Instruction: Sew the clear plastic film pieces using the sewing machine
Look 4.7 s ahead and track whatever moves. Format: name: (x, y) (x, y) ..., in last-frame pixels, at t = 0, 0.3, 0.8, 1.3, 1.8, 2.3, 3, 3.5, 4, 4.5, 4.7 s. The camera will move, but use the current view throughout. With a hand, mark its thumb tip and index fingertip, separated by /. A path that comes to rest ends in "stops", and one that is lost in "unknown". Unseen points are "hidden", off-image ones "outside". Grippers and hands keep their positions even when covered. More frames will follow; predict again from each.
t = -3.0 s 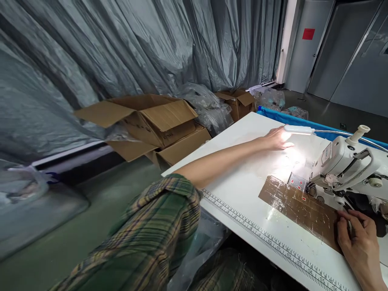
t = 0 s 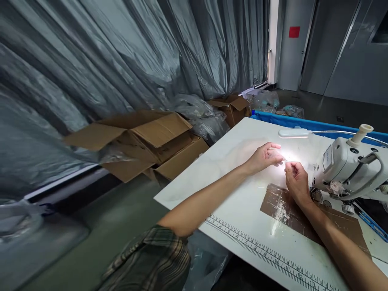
clear plastic film piece: (281, 164) (283, 161) (283, 161) (281, 162) (286, 223) (291, 206) (302, 219) (305, 220) (308, 222) stops
left hand: (285, 160)/(281, 149) (284, 157)/(283, 145) (284, 158)/(282, 143) (282, 158)/(276, 156) (297, 200)/(293, 199) (297, 180)/(298, 173) (308, 216)/(310, 213) (308, 215)/(303, 217) stops
right hand: (286, 162)/(285, 169) (288, 161)/(287, 167) (290, 162)/(288, 165) (285, 165)/(289, 159) (292, 230)/(286, 227) (313, 209)/(313, 212) (315, 218)/(309, 212) (317, 216)/(305, 207) (320, 219)/(306, 208) stops

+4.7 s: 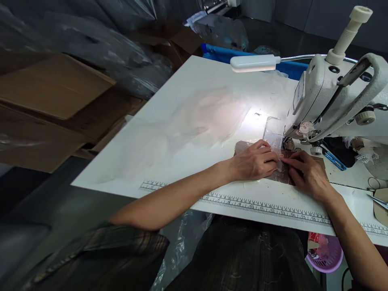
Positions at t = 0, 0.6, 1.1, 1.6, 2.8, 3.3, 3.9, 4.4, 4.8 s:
clear plastic film piece: (279, 171) (277, 169) (276, 167) (276, 167) (277, 159) (277, 164) (278, 164) (279, 160) (279, 156)
left hand: (278, 166)/(272, 167) (277, 166)/(272, 167) (276, 156)/(277, 154) (277, 158)/(278, 150) (278, 151)/(282, 148) (275, 156)/(275, 159) (274, 162)/(272, 164) (273, 163)/(272, 162) (272, 162)/(274, 158)
right hand: (292, 166)/(280, 159) (289, 171)/(277, 167) (288, 172)/(276, 167) (287, 170)/(277, 164) (287, 165)/(277, 158) (289, 163)/(278, 156) (289, 164)/(278, 156) (287, 163)/(279, 153) (287, 161)/(280, 150)

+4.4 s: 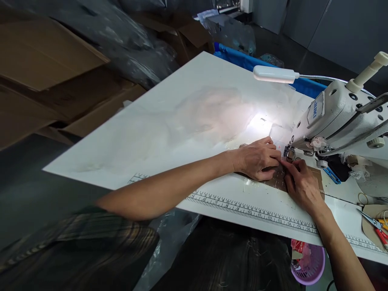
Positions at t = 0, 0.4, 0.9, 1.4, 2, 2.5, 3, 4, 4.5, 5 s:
clear plastic film piece: (279, 168) (280, 164) (280, 160) (280, 155) (281, 152) (279, 144) (281, 142) hidden hidden hidden
clear plastic film piece: hidden hidden hidden hidden hidden hidden hidden (233, 119) (266, 174) (265, 169)
left hand: (274, 170)/(273, 169) (273, 170)/(275, 165) (276, 169)/(277, 159) (279, 167)/(279, 155) (282, 164)/(283, 148) (280, 145)/(287, 139) (286, 136)/(284, 141) (229, 121)/(225, 125) (258, 170)/(237, 172) (259, 157)/(254, 158)
right hand: (287, 172)/(280, 161) (287, 170)/(281, 158) (289, 168)/(284, 157) (302, 157)/(296, 167) (299, 165)/(298, 162) (300, 167)/(298, 164) (299, 170)/(295, 164) unknown

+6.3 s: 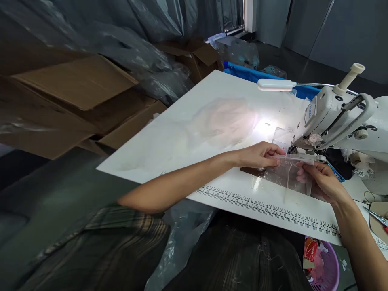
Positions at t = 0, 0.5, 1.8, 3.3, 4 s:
clear plastic film piece: (292, 172) (268, 165) (270, 161) (261, 132) (260, 140)
left hand: (281, 164)/(287, 161) (280, 155)/(277, 153) (275, 141)/(277, 140) (268, 123)/(267, 113) (273, 123)/(266, 114)
right hand: (299, 163)/(297, 169) (263, 196)/(258, 187) (281, 164)/(279, 165) (270, 124)/(269, 127) (271, 125)/(271, 132)

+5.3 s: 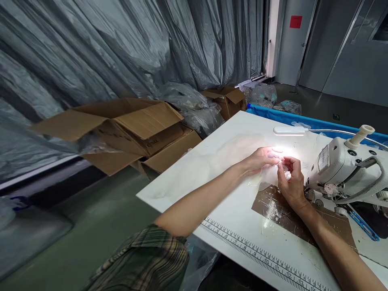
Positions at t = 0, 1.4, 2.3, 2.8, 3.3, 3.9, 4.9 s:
clear plastic film piece: (272, 172) (266, 176) (296, 213) (296, 211) stops
left hand: (283, 164)/(282, 154) (280, 162)/(281, 153) (306, 229)/(303, 217) (300, 214)/(299, 209) (298, 215)/(301, 203) (296, 217)/(302, 204) (300, 219)/(301, 214)
right hand: (279, 164)/(282, 159) (280, 165)/(281, 162) (307, 211)/(301, 205) (304, 217)/(296, 210) (302, 215)/(301, 218) (306, 212)/(309, 215) (313, 205)/(316, 210)

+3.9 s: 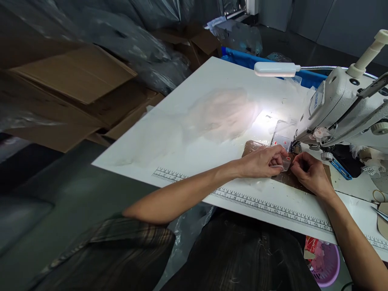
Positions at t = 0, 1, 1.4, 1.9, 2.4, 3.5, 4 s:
clear plastic film piece: (282, 163) (282, 164) (281, 167) (280, 167) (278, 161) (282, 169) (284, 172)
left hand: (281, 170)/(288, 159) (285, 171)/(286, 167) (285, 178)/(289, 179) (282, 185)/(272, 183) (268, 165)/(264, 170) (282, 161)/(281, 162) (284, 176)/(290, 166)
right hand: (291, 164)/(293, 167) (298, 158)/(300, 163) (301, 166)/(308, 170) (301, 175)/(301, 180) (270, 195)/(267, 202) (284, 179)/(286, 178) (300, 178)/(296, 180)

